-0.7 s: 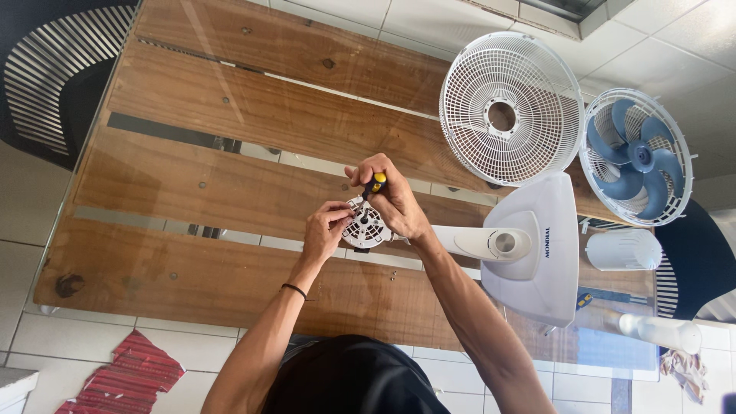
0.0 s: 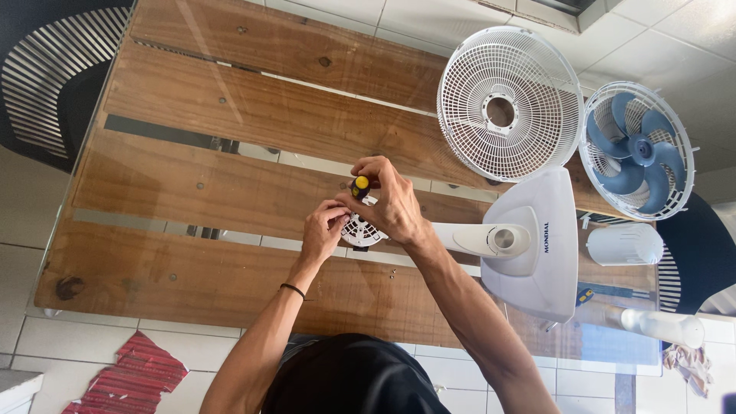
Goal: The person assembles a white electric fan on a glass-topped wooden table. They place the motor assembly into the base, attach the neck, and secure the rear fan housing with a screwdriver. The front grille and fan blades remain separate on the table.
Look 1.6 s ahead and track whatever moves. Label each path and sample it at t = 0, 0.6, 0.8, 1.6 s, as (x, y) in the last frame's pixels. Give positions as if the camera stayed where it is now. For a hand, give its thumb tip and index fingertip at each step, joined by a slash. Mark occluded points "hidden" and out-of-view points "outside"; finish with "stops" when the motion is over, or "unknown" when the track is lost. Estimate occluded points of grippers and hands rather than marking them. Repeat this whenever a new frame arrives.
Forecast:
right hand: (338, 194)/(359, 167) (349, 193)/(334, 178) (358, 200)/(334, 178) (346, 196)/(338, 172)

